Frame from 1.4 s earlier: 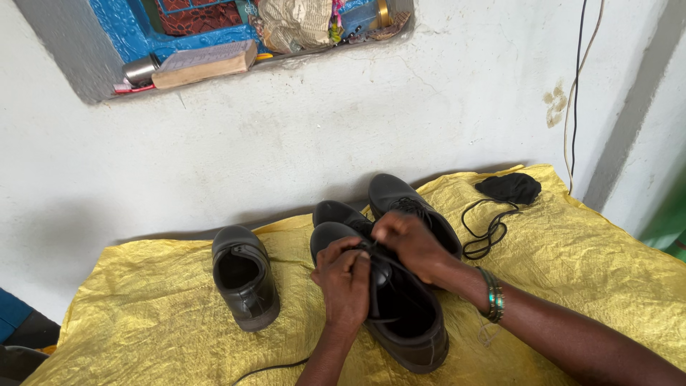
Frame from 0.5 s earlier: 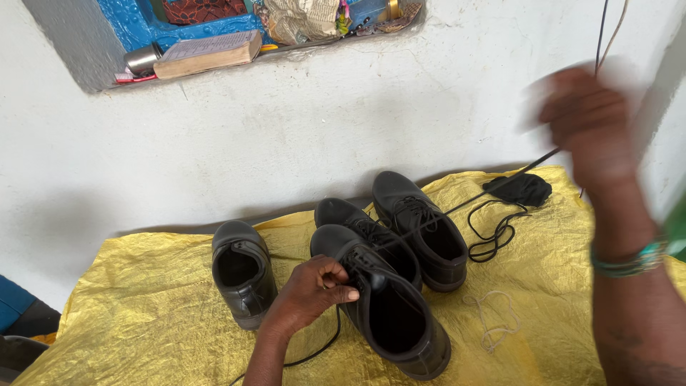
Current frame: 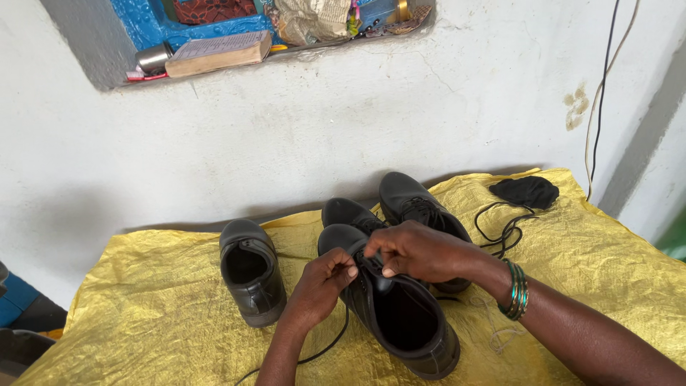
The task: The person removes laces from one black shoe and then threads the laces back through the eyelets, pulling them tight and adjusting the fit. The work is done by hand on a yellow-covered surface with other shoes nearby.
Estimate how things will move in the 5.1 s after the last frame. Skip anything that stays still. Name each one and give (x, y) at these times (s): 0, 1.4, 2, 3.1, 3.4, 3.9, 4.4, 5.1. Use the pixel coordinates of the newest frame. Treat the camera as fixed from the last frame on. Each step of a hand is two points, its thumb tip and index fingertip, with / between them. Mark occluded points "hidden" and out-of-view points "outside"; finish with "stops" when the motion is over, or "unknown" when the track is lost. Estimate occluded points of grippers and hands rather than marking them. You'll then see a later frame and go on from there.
black lace-up shoe: (390, 298) (399, 275) (419, 271) (408, 276) (407, 278) stops
black shoelace: (362, 263) (390, 234) (387, 240) (370, 259) (370, 261) (369, 261) (369, 267) (365, 275)
left hand: (357, 268)/(352, 278) (366, 247)/(363, 242) (372, 255)/(370, 248) (364, 265)/(368, 261) (363, 264)/(367, 258) (366, 263)/(369, 257) (361, 259)/(368, 259) (141, 280)/(165, 267)
right hand: (382, 273)/(373, 258) (471, 169)/(450, 174) (400, 250)/(372, 222) (377, 248)/(390, 248) (379, 250)/(391, 249) (375, 255)/(388, 255) (377, 260)/(383, 259) (402, 224)/(405, 217)

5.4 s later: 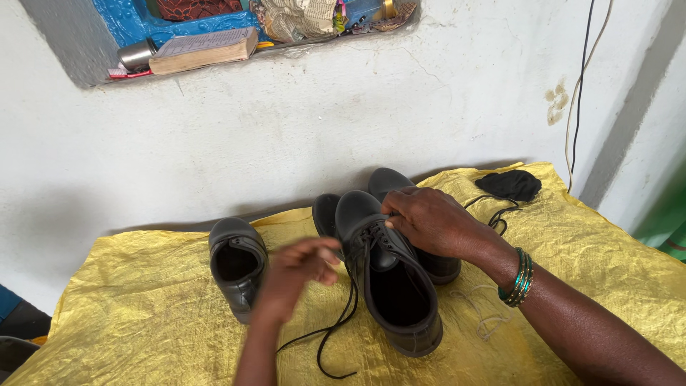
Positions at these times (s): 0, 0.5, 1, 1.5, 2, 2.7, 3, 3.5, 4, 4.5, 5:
black shoelace: (352, 287) (351, 253) (354, 263) (336, 329) (344, 309) (353, 276) (357, 257) (387, 232) (388, 234) (383, 233) (391, 226)
left hand: (324, 258)/(334, 247) (321, 243)/(322, 240) (149, 247)/(144, 255) (300, 239)/(298, 234) (295, 240)/(292, 237) (338, 244)/(346, 238) (357, 243)/(354, 235) (386, 250)/(383, 247) (388, 249)/(383, 245) (388, 246)/(384, 245) (339, 245)/(341, 253)
right hand: (386, 226)/(395, 219) (384, 231)/(393, 227) (381, 222)/(380, 218) (344, 315)/(345, 310) outside (351, 262)/(357, 260) (386, 271)/(399, 252) (403, 243)/(398, 241) (400, 252)/(400, 249) (392, 234)/(399, 240) (474, 122)/(457, 135)

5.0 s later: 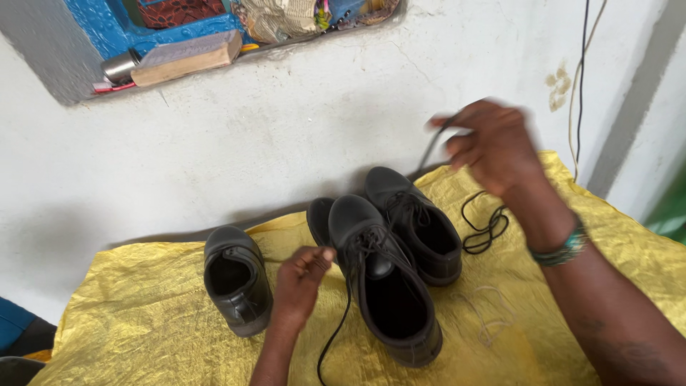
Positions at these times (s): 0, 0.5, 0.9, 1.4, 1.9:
black shoelace: (384, 231) (418, 215) (403, 234) (349, 274) (350, 269)
left hand: (332, 251)/(335, 259) (359, 279)/(358, 271) (343, 275)/(348, 266) stops
right hand: (466, 117)/(449, 132) (633, 39)/(632, 57) (469, 104)/(457, 124) (358, 266)/(361, 267) (362, 267)/(360, 259)

